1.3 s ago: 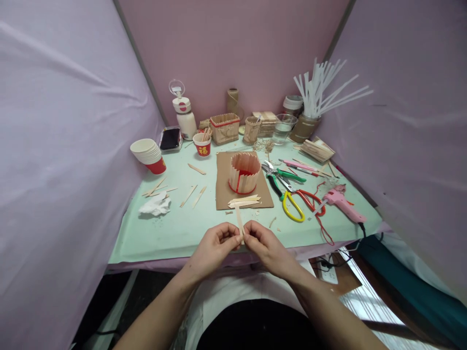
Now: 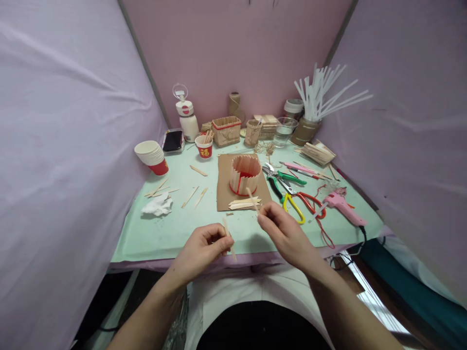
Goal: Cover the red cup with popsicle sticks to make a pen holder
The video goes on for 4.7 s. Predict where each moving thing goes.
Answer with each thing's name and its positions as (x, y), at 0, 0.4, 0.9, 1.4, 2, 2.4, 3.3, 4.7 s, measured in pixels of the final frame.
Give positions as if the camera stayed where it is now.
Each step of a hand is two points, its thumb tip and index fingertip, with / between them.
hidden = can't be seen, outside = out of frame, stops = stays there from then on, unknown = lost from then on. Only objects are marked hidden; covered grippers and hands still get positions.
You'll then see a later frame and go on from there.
split wooden popsicle stick: (228, 235) (224, 224) (240, 187) (237, 182) stops
thin wooden sliver: (252, 199) (174, 226) stops
left hand: (235, 237)/(227, 248) (230, 230)/(228, 234) (235, 196)/(240, 198) (233, 185)/(238, 186) (234, 186)/(238, 188) (235, 185)/(239, 187) (235, 184)/(238, 187) (233, 183)/(244, 176)
right hand: (262, 215)/(264, 224) (227, 208)/(217, 208) (245, 200)/(245, 191) (258, 207)/(257, 209) (257, 212)/(255, 216) (257, 214)/(255, 217) (260, 216)/(257, 219) (243, 181)/(242, 184)

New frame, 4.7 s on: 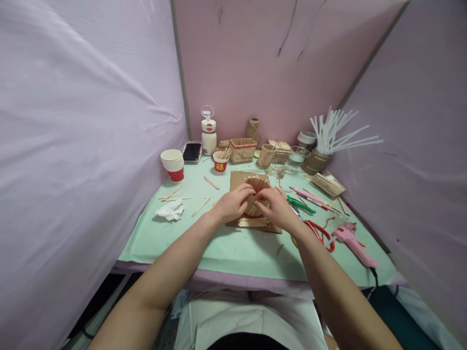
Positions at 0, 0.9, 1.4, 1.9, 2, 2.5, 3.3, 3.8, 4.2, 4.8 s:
split wooden popsicle stick: (250, 202) (250, 205) (250, 204) (249, 203) (224, 198) (210, 199) (192, 200) stops
narrow popsicle stick piece: hidden hidden hidden hidden hidden hidden (257, 226) (257, 230) (263, 232) (244, 237)
left hand: (247, 201)/(258, 196) (246, 201)/(258, 192) (248, 202)/(259, 191) (246, 207)/(249, 209) (230, 194)/(234, 195) (200, 191)/(200, 188) (244, 221)/(243, 225) (250, 236)/(249, 238) (252, 245)/(251, 252) (205, 213)/(204, 216)
right hand: (256, 201)/(255, 203) (258, 198)/(259, 202) (254, 200)/(255, 202) (260, 199)/(255, 201) (267, 202)/(262, 199) (271, 224)/(269, 226) (276, 225)/(274, 225) (260, 228)/(257, 226) (263, 229)/(260, 234) (250, 238)/(251, 239)

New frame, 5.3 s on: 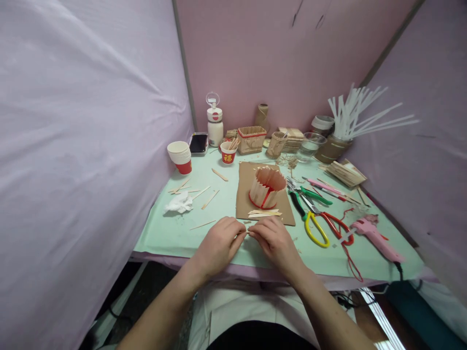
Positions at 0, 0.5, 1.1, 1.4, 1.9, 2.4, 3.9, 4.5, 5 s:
broken popsicle stick piece: (247, 230) (241, 229) (245, 216) (243, 215) (224, 207) hidden hidden (232, 210) (232, 210)
wooden popsicle stick: (210, 199) (210, 199) (210, 199) (210, 199) (206, 194) (236, 210) (270, 196) (273, 195) (286, 216)
left hand: (246, 233)/(246, 237) (236, 217)/(240, 225) (249, 218)/(247, 218) (211, 199)/(213, 200) (201, 200)/(208, 202) (236, 214)/(238, 213) (261, 200)/(266, 202) (262, 199)/(266, 202) (279, 219)/(275, 220)
right hand: (251, 233)/(248, 231) (243, 236)/(244, 241) (249, 230)/(248, 235) (246, 228)/(245, 232) (225, 212)/(225, 210) (244, 201)/(245, 210) (290, 212)/(285, 214) (289, 215)/(283, 218) (285, 218)/(278, 218)

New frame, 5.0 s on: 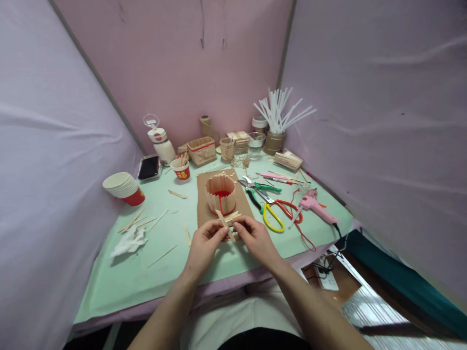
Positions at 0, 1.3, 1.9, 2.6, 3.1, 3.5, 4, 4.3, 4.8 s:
wooden popsicle stick: (225, 226) (227, 229) (225, 231) (223, 231) stops
pale flat popsicle stick: hidden hidden hidden hidden (271, 165) (268, 188) stops
left hand: (229, 228)/(229, 228) (226, 234)/(228, 238) stops
right hand: (236, 224)/(232, 225) (264, 179)/(259, 178) (271, 180)/(269, 179) (274, 182)/(271, 182) (275, 162)/(275, 163) (270, 166)/(270, 167) (273, 173)/(274, 172) (277, 175)/(277, 176) (287, 200)/(288, 201)

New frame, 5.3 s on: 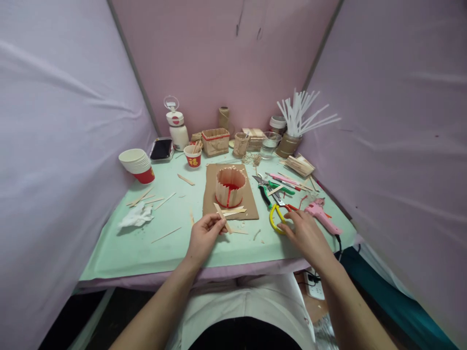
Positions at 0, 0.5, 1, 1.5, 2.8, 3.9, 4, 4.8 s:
wooden popsicle stick: (223, 218) (223, 219) (225, 201) stops
left hand: (226, 219)/(225, 220) (226, 221)/(226, 223) (219, 205)/(223, 207) (225, 203)/(231, 205) (223, 207)/(226, 210) (224, 211)/(229, 212) (223, 211)/(228, 213) (224, 207)/(226, 210)
right hand: (280, 223)/(283, 220) (276, 222)/(279, 217) (272, 215)/(274, 213) (229, 196)/(227, 201) (229, 193)/(225, 197) (231, 191)/(227, 187) (231, 191)/(227, 188) (229, 191)/(229, 192)

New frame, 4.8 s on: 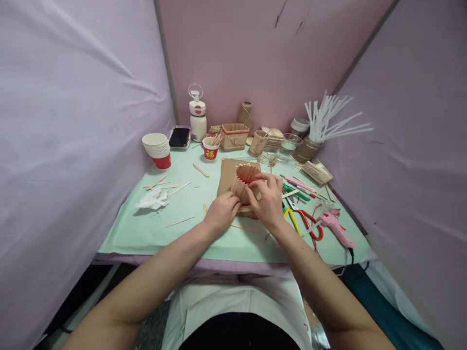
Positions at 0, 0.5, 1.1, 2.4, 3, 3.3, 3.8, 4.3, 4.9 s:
wooden popsicle stick: (244, 193) (242, 196) (245, 193) (244, 195) (244, 194) (244, 194) (246, 210) (244, 219) (241, 214)
left hand: (240, 202)/(241, 206) (242, 200)/(243, 201) (239, 200)/(242, 201) (239, 204)/(239, 209) (239, 204)/(239, 210) (239, 204)/(240, 209) (245, 205)/(250, 211) (249, 214)/(246, 216) (247, 208)/(243, 212)
right hand: (249, 187)/(249, 188) (246, 192)/(248, 195) (252, 184)/(251, 185) (253, 188)/(250, 189) (253, 187)/(249, 187) (253, 187)/(248, 187) (257, 201)/(254, 205) (297, 214)/(296, 214) (294, 221)/(304, 218)

